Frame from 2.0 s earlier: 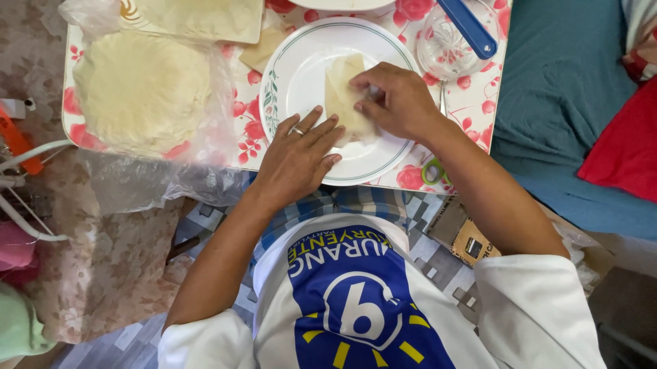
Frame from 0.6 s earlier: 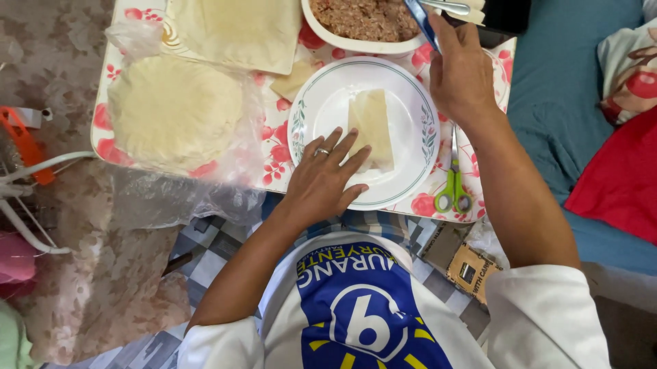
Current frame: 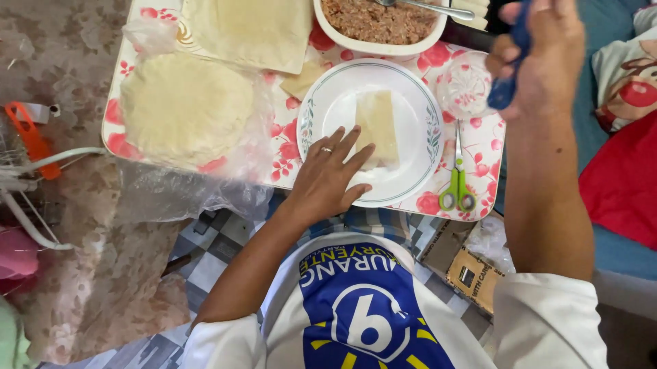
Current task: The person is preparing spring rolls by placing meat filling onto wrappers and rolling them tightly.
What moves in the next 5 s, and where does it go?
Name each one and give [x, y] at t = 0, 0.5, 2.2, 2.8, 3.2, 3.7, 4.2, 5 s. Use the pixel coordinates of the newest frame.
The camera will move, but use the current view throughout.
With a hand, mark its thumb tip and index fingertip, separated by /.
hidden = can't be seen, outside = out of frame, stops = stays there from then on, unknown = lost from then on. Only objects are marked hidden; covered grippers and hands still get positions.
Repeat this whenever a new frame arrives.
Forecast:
blue plastic fly swatter: [519, 36] [524, 46] [482, 36] [492, 39] [500, 42] [510, 45] stops
left hand: [366, 187]/[372, 148] [363, 188]/[366, 147] [372, 190]/[367, 147] [378, 189]/[374, 141] [376, 183]/[371, 128] [379, 184]/[370, 134] [380, 194]/[370, 143] [380, 190]/[370, 144]
right hand: [526, 7]/outside [525, 47]/[524, 25] [482, 49]/[480, 20] unknown

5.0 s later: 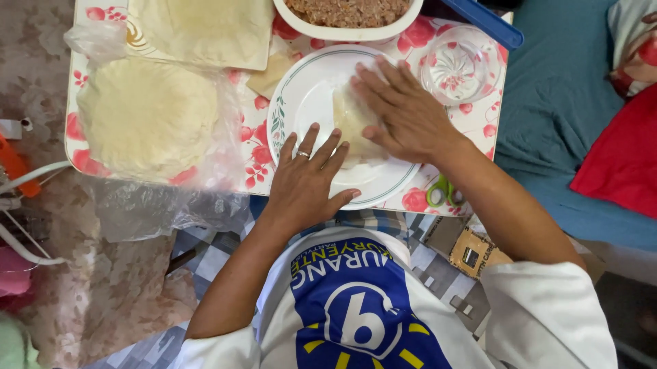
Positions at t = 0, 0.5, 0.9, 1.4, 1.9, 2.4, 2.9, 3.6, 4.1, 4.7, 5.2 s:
left hand: [359, 193]/[346, 144] [359, 193]/[347, 144] [358, 193]/[346, 145] [357, 192]/[347, 147] [358, 194]/[347, 148] [357, 194]/[348, 149] [355, 193]/[351, 147] [348, 168]/[351, 161] [351, 162]/[353, 158] [353, 146]/[357, 139] [346, 150]/[351, 147]
right hand: [363, 133]/[350, 79] [366, 147]/[363, 93] [363, 129]/[365, 70] [367, 186]/[353, 138] [346, 172]/[342, 160] [363, 175]/[365, 155] [372, 171]/[369, 160] [371, 163]/[368, 158] [370, 166]/[370, 151] [377, 146]/[370, 143] [382, 137]/[376, 125]

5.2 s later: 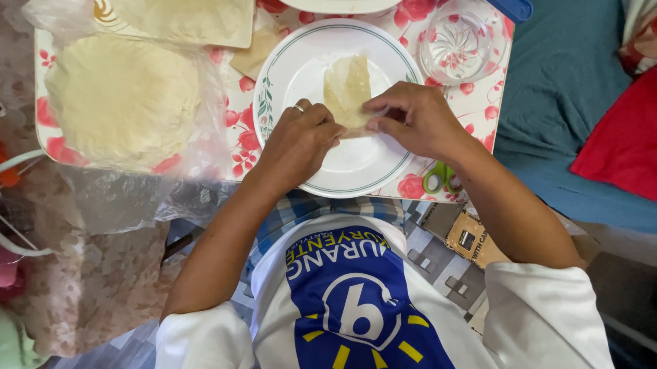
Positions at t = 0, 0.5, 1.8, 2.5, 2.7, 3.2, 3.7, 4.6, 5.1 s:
blue plastic fly swatter: [513, 7] [513, 7] [513, 7] [513, 7] [513, 7] outside outside outside [258, 6]
left hand: [336, 137]/[342, 133] [339, 136]/[340, 131] [347, 129]/[348, 124] [342, 122]/[344, 120] [347, 124]/[354, 118] [345, 131]/[348, 114] [348, 137]/[352, 116] [329, 150]/[334, 120] [343, 159]/[350, 127]
right hand: [375, 123]/[368, 110] [370, 134]/[362, 129] [370, 127]/[367, 122] [369, 118]/[366, 116] [372, 116]/[366, 113] outside [365, 5]/outside outside [427, 15]/[407, 2]

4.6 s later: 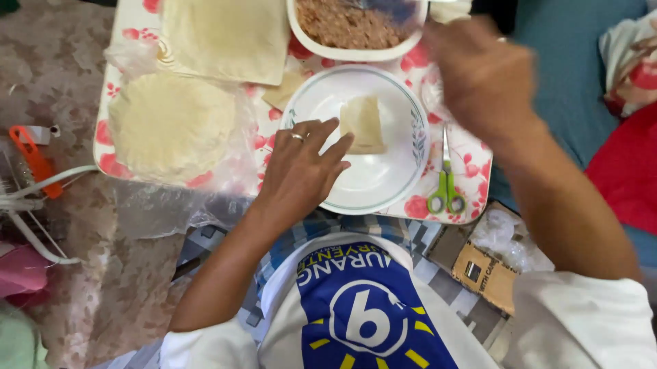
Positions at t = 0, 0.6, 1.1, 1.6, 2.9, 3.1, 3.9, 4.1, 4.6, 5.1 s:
blue plastic fly swatter: [395, 10] [300, 51] [446, 2] hidden [515, 42] stops
left hand: [347, 166]/[353, 141] [358, 176]/[365, 148] [346, 172]/[349, 142] [339, 164]/[344, 139] [357, 151]/[357, 146] [355, 151]/[356, 146] [355, 151]/[354, 147] [353, 157]/[354, 146] [360, 153]/[359, 149] [359, 150]/[357, 147]
right hand: [434, 45]/[415, 32] [429, 61]/[414, 51] [448, 8]/outside unknown

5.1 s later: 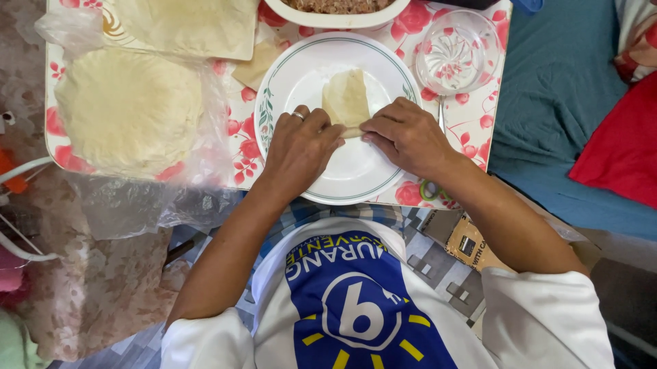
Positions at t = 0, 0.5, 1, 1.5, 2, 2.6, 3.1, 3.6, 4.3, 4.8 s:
left hand: [342, 135]/[341, 131] [343, 132]/[345, 131] [341, 128]/[341, 128] [337, 125]/[343, 123] [339, 132]/[340, 105] [338, 121]/[339, 120] [341, 121]/[342, 115] [335, 120]/[334, 114] [339, 113]/[339, 111] [341, 110]/[340, 108]
right hand: [367, 132]/[364, 128] [362, 133]/[361, 124] [358, 131]/[357, 122] [366, 125]/[364, 121] [367, 122]/[363, 119] [376, 128]/[367, 105] [366, 120]/[364, 115] [364, 122]/[362, 114] [358, 118]/[358, 106] [357, 113]/[357, 96]

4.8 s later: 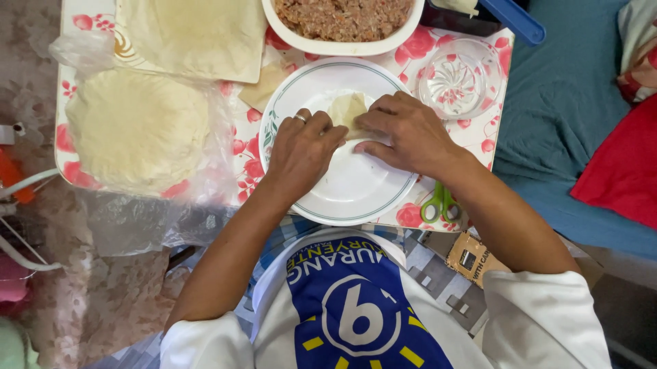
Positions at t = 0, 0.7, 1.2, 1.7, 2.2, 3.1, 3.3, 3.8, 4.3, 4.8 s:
left hand: [343, 135]/[343, 133] [339, 140]/[340, 118] [339, 138]/[334, 129] [339, 135]/[333, 134] [337, 136]/[336, 128] [334, 127]/[337, 120] [334, 125]/[336, 121] [335, 122]/[340, 118] [336, 120]/[338, 114] [337, 117]/[339, 114]
right hand: [359, 140]/[360, 123] [408, 57]/[405, 33] [354, 134]/[352, 130] [358, 142]/[356, 126] [357, 134]/[355, 129] [360, 129]/[356, 124] [356, 130]/[354, 118] [357, 129]/[352, 108] [358, 121]/[354, 111] [362, 121]/[361, 108]

